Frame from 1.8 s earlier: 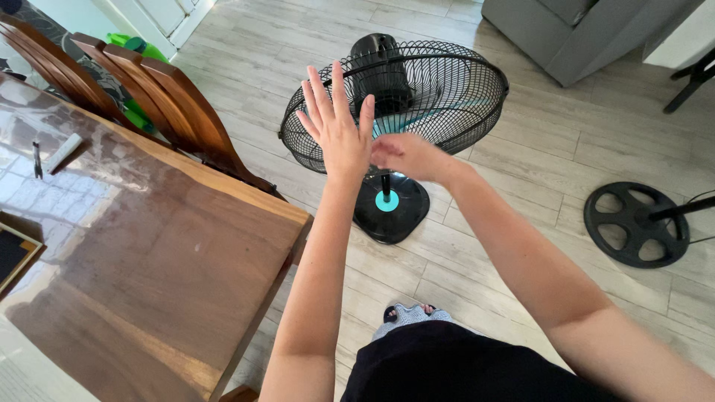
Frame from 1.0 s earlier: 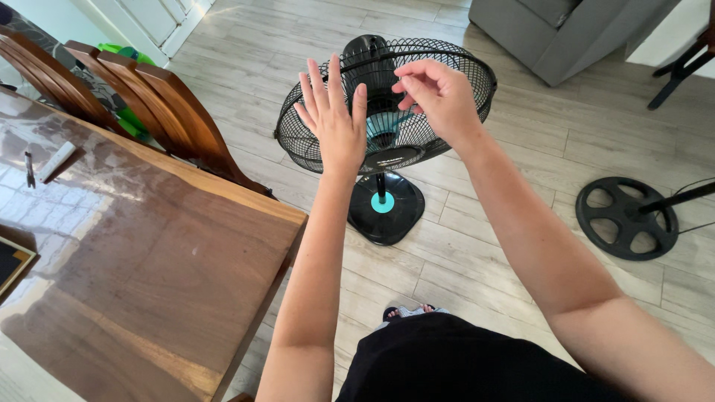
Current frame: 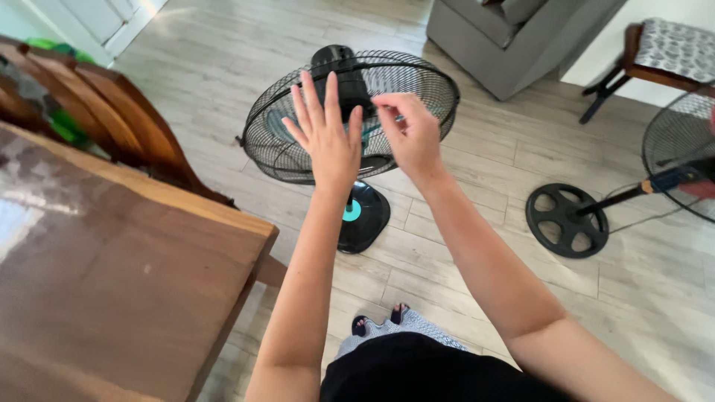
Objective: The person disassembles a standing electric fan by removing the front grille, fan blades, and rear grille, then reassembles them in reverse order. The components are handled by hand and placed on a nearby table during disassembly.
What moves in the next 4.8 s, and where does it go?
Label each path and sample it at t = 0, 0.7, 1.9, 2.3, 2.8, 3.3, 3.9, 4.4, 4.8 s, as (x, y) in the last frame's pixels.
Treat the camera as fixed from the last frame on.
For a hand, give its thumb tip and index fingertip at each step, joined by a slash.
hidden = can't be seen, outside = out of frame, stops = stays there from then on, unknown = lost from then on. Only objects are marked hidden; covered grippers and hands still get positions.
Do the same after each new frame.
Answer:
black wire front fan grille: (353, 131) (360, 118) (337, 129) (324, 124) (354, 135) (359, 131) (353, 166) (352, 168) (345, 177)
round black logo cap: (365, 170) hidden (291, 172) (276, 162) (305, 169) (318, 164) (347, 189) stops
left hand: (360, 109)/(331, 75) (290, 105)/(258, 91) (224, 124)/(222, 144) (260, 185)/(278, 180) (297, 173)/(306, 166) (297, 160)/(302, 155) (282, 169)/(295, 159) (273, 174)/(288, 164) (275, 185)/(287, 169)
right hand: (380, 109)/(377, 99) (342, 168)/(333, 159) (237, 121)/(242, 101) (244, 117)/(245, 100) (275, 87)/(291, 67) (283, 79)/(304, 60) outside/(494, 17) (419, 141)/(409, 146) (407, 140)/(396, 142)

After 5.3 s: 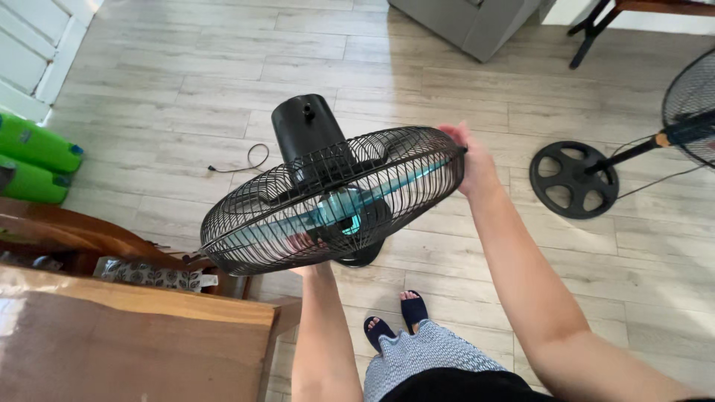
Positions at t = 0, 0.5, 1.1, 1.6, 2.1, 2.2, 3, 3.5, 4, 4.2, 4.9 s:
black wire front fan grille: (337, 221) (333, 215) (341, 214) (337, 216) (336, 232) (331, 241) outside outside outside outside outside
round black logo cap: (349, 242) (347, 239) (345, 242) (336, 253) (330, 279) (325, 287) outside outside outside outside outside
left hand: (280, 251)/(292, 230) (283, 239)/(295, 217) (277, 236)/(293, 207) (276, 236)/(291, 206) (266, 262)/(285, 226) (262, 272)/(284, 233) outside outside outside outside outside
right hand: (464, 127)/(442, 132) (469, 131)/(462, 134) (499, 96)/(491, 132) (354, 246)/(371, 191) (342, 276)/(369, 210) (333, 290)/(360, 223) outside outside outside outside outside

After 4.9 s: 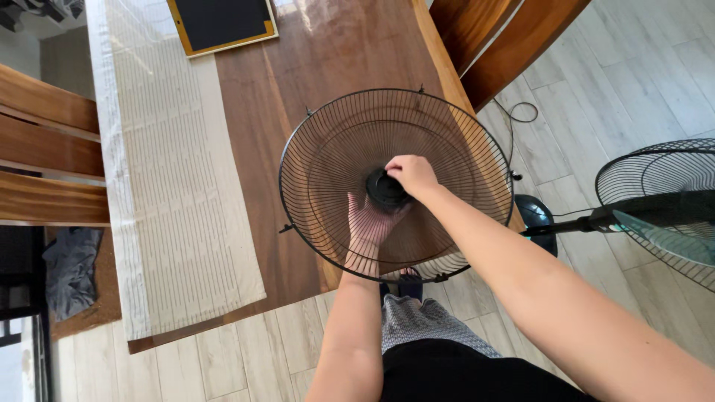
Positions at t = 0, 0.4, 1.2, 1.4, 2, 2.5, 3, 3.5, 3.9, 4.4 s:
black wire front fan grille: (394, 185) (394, 187) (395, 188) (395, 189) (392, 179) (374, 149) (376, 143) (378, 81) (382, 129) (375, 147)
round black logo cap: (388, 190) (388, 191) (388, 193) (390, 194) (387, 184) (300, 206) (240, 107) (270, 46) (358, 99) (361, 113)
left hand: (348, 193)/(381, 174) (352, 195)/(381, 175) (348, 193)/(379, 176) (353, 193)/(383, 179) (354, 187)/(379, 177) (288, 189)/(300, 177) (230, 128)/(212, 121) (267, 68)/(250, 60) (351, 124)/(358, 100) (366, 136)/(376, 105)
right hand: (390, 175)/(390, 169) (387, 172)/(392, 170) (399, 198)/(399, 191) (399, 205)/(399, 198) (313, 232)/(331, 197) (327, 223)/(328, 222) (348, 228)/(338, 219) (523, 37)/(496, 29) (484, 142)/(469, 144) (471, 161)/(472, 183)

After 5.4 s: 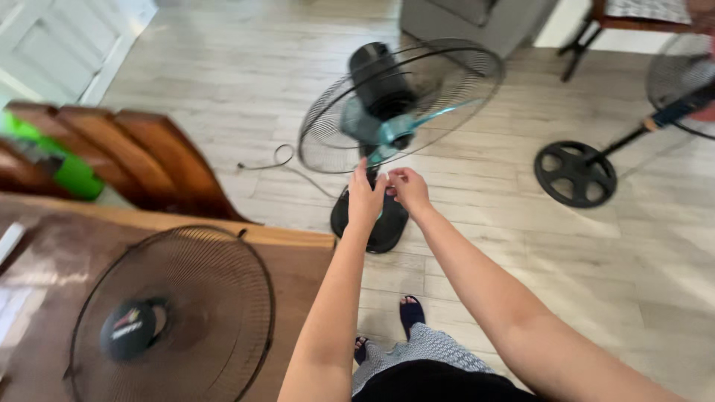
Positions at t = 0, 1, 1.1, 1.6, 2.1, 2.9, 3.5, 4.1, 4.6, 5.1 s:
translucent blue fan blade: (394, 132) (399, 119) stops
black blade locking knob: (402, 142) (405, 131) (408, 130) (407, 126) (406, 126) (409, 127) (402, 129) stops
left hand: (382, 175)/(362, 158) (386, 126)/(382, 121) (388, 127)/(385, 122) (388, 124)/(386, 121) stops
right hand: (390, 173)/(389, 173) (399, 138)/(396, 147) (400, 137)/(398, 146) (397, 133)/(403, 147) (395, 134)/(407, 144) (389, 144)/(395, 145) (391, 138)/(392, 144) (417, 142)/(400, 147) (410, 135)/(403, 140) (410, 135)/(393, 147)

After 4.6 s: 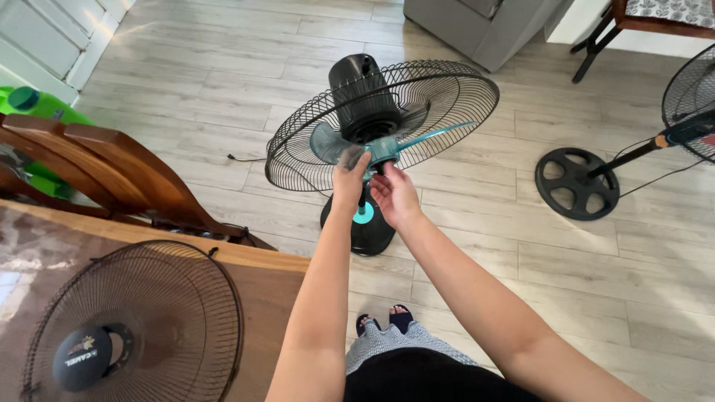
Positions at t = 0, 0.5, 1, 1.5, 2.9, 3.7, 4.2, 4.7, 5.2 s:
translucent blue fan blade: (381, 150) (380, 150) (377, 152) (379, 150) (388, 157) (394, 171) (370, 210) outside outside
black blade locking knob: (384, 166) (383, 165) (380, 167) (383, 165) (399, 179) (410, 177) (394, 214) (218, 336) outside
left hand: (367, 154)/(365, 147) (365, 154)/(364, 148) (362, 156)/(359, 150) (365, 155)/(362, 148) (367, 162)/(363, 154) (372, 176)/(369, 171) (345, 216)/(345, 205) (174, 396)/(159, 381) outside
right hand: (392, 165)/(385, 170) (392, 166)/(373, 177) (394, 168)/(380, 174) (394, 165)/(383, 175) (388, 176)/(397, 145) (397, 185)/(407, 155) (376, 220)/(382, 191) (190, 374)/(197, 345) outside

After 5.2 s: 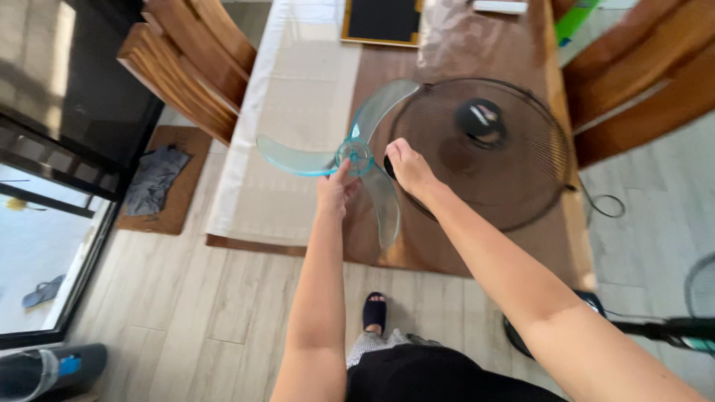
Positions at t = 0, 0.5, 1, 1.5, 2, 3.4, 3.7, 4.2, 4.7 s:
translucent blue fan blade: (354, 157) (333, 157) (333, 156) (352, 162) (352, 162) hidden hidden hidden hidden
black blade locking knob: (391, 165) (360, 148) (363, 153) (383, 159) (383, 159) hidden hidden hidden hidden
left hand: (347, 162)/(340, 160) (331, 163)/(327, 169) (331, 153)/(346, 181) (469, 121)/(464, 143) outside/(703, 306) outside outside outside outside
right hand: (389, 147)/(389, 151) (355, 156)/(356, 141) (362, 160)/(362, 143) (491, 150)/(500, 131) outside outside outside outside outside

